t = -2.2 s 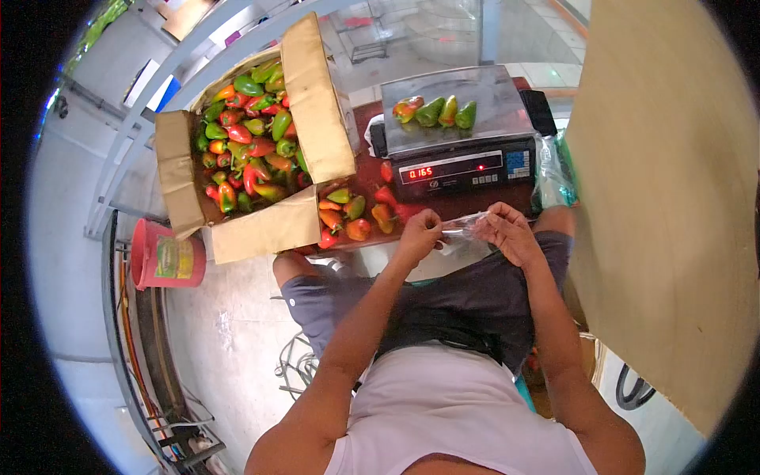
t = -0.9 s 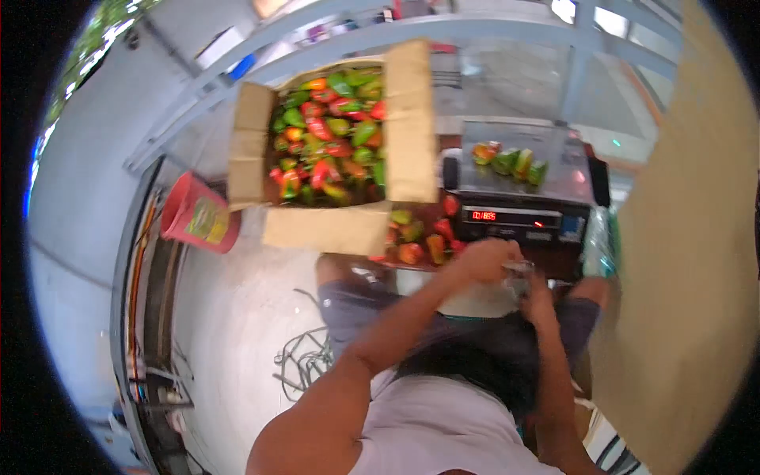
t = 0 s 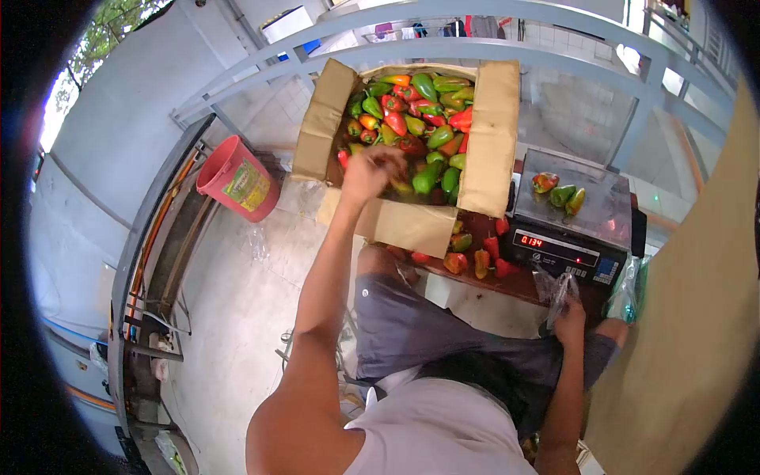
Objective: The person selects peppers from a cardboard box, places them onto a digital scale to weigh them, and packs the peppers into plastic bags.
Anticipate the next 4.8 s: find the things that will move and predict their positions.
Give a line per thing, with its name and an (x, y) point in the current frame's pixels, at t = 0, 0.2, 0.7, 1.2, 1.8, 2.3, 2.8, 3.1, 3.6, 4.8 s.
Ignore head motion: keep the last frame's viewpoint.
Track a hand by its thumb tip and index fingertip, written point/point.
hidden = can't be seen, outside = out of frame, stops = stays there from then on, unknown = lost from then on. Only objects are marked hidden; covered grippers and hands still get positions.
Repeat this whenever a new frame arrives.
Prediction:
clear plastic bag: (556, 294) (556, 296) (556, 293) (556, 291) (555, 295) (553, 296) (583, 278) (586, 277) (554, 289) (582, 307)
long red pepper: (411, 145) (411, 145) (411, 145) (440, 145) (409, 194) stops
plump green pepper: (424, 87) (424, 87) (424, 87) (424, 87) (424, 87) (430, 106) (589, 215) (593, 213) (595, 220) (604, 286)
left hand: (397, 168)/(399, 154) (385, 162)/(382, 156) (410, 149)/(406, 135) (437, 157)/(436, 135) (410, 92)/(411, 79) (429, 127)/(423, 100) (590, 227)/(585, 206) (598, 226)/(594, 207) (530, 308)/(548, 292) (602, 296)/(611, 273)
right hand: (557, 312)/(565, 293) (558, 312)/(565, 295) (555, 314)/(563, 296) (559, 314)/(565, 297) (559, 311)/(562, 300) (556, 313)/(562, 302) (573, 302)/(583, 286) (579, 299)/(590, 286) (572, 312)/(573, 293) (578, 310)/(587, 292)

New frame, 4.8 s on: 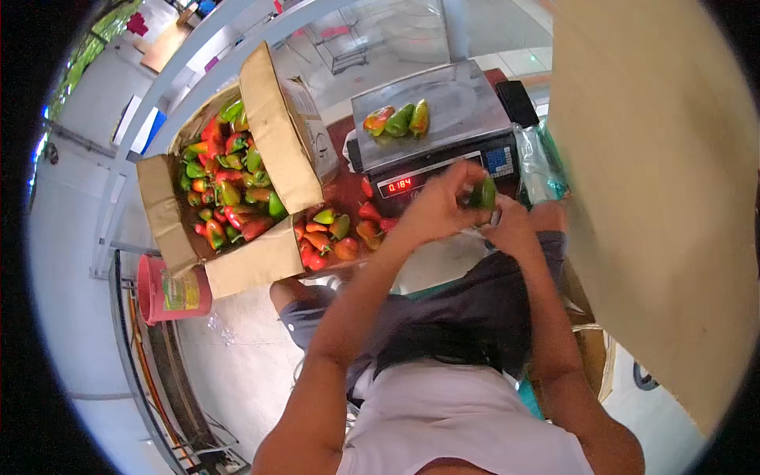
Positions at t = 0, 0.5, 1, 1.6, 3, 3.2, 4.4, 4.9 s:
clear plastic bag: (488, 218) (451, 214) (457, 221) (443, 200) (465, 221) (474, 237) (396, 402) (403, 379)
red and green mottled pepper: (378, 121) (403, 171) (433, 232) hidden hidden hidden hidden hidden
green pepper: (400, 120) (402, 116) (448, 224) hidden hidden hidden hidden hidden
slim yellow-green pepper: (419, 118) (419, 118) (419, 118) (422, 115) (424, 172) (481, 241) (445, 387) hidden
plump green pepper: (483, 195) (450, 219) (466, 212) hidden hidden hidden hidden hidden
left hand: (487, 206)/(484, 175) (401, 131)/(393, 110) (445, 214)/(456, 217) (423, 129)/(414, 118) (440, 186)/(437, 170) (471, 208)/(469, 190) (374, 208)/(354, 208) (365, 378)/(365, 367)
right hand: (485, 225)/(485, 200) (460, 224)/(461, 190) (476, 228)/(472, 185) (458, 209)/(451, 168) (487, 207)/(475, 164) (474, 201)/(460, 158) (392, 364)/(415, 382) (418, 381)/(423, 372)

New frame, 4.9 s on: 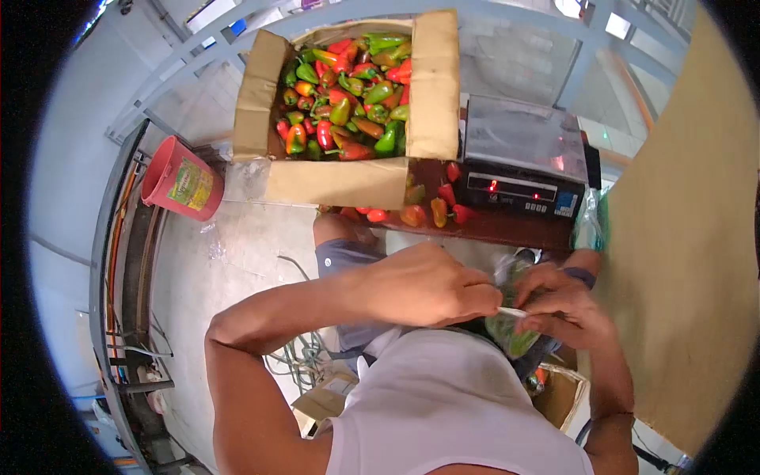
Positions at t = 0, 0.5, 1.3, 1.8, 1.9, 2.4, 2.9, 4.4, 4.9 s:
clear plastic bag: (513, 321) (556, 338) (518, 235) (565, 273) (567, 323) (521, 251) (514, 234) (538, 267) (569, 378)
left hand: (475, 314)/(484, 302) (527, 282)/(528, 276) (492, 249)/(502, 242) (538, 325)/(547, 305) (533, 315)/(545, 296) (510, 277)/(503, 273) (519, 258)/(522, 242) (545, 312)/(558, 299) (502, 270)/(518, 251)
right hand: (525, 324)/(525, 321) (591, 291)/(582, 274) (565, 245)/(552, 242) (607, 336)/(634, 215) (591, 393)/(646, 222) (529, 278)/(528, 224) (530, 241)/(525, 239) (555, 305)/(557, 296) (592, 396)/(591, 396)

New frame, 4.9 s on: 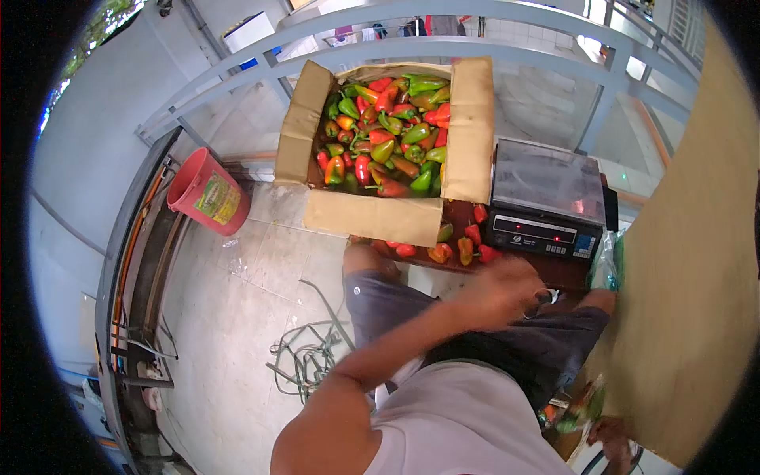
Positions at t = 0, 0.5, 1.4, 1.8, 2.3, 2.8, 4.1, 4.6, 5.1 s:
clear plastic bag: hidden hidden hidden hidden hidden hidden hidden (605, 258) (615, 270)
left hand: (524, 305)/(539, 288) (334, 173)/(321, 160) (305, 220)/(291, 210) (388, 197)/(364, 163) (358, 218)/(347, 215) (367, 206)/(355, 201) (291, 155)/(269, 138) (305, 177)/(295, 158) (378, 194)/(374, 175)
right hand: (601, 426)/(599, 427) (564, 424)/(568, 423) (406, 209)/(401, 182) (456, 48)/(466, 51) (423, 55)/(429, 46) (423, 112)/(438, 106) (609, 280)/(610, 275) (603, 272)/(608, 270) (633, 275)/(632, 276)

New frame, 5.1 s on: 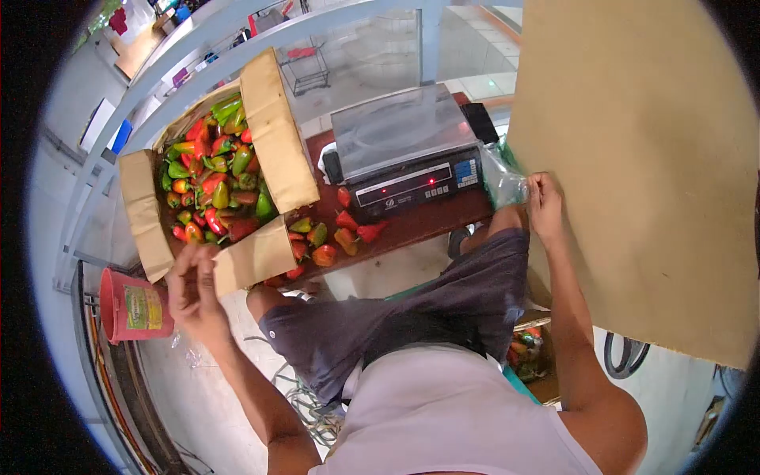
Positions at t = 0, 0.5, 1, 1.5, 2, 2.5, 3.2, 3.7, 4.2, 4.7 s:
clear plastic bag: (507, 184) (424, 260) (427, 298) (440, 307) (438, 286) (422, 285) (359, 288) (395, 263) (399, 271) (386, 263)
left hand: (204, 260)/(193, 243) (405, 242)/(403, 248) (364, 274)/(341, 244) (420, 280)/(410, 249) (385, 289)/(386, 286) (407, 300)/(396, 303) (387, 288)/(375, 297) (380, 281)/(374, 277) (381, 270)/(369, 258) (400, 303)/(381, 295)
right hand: (530, 181)/(530, 182) (463, 261)/(454, 249) (417, 268)/(417, 269) (421, 275)/(432, 264) (440, 269)/(444, 257) (441, 282)/(437, 267) (425, 265)/(421, 266) (424, 253)/(434, 254) (426, 270)/(421, 244) (426, 276)/(408, 257)

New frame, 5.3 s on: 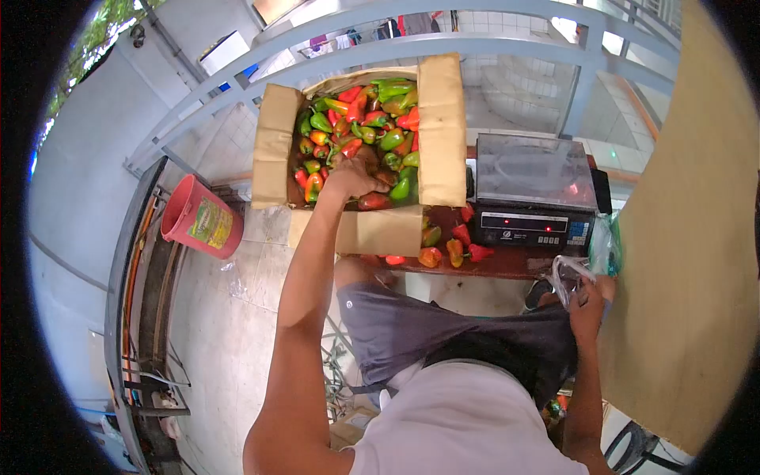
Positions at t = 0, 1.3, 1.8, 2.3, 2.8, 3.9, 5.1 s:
clear plastic bag: (570, 279) (575, 273) (569, 269) (566, 268) (566, 269) (564, 264) (558, 267)
glossy red pepper: hidden (555, 183) (548, 183) (540, 183) (534, 184) stops
left hand: (381, 191)/(368, 160) (559, 191)/(562, 161) (556, 194)/(573, 179) (554, 189)/(569, 173) (400, 172)/(402, 156) (515, 183)/(512, 177) (351, 164)/(353, 154)
right hand: (574, 294)/(585, 276) (577, 288)/(587, 274) (573, 286)/(581, 270) (569, 286)/(577, 271) (570, 285)/(579, 268) (566, 285)/(572, 264) (559, 286)/(572, 267)

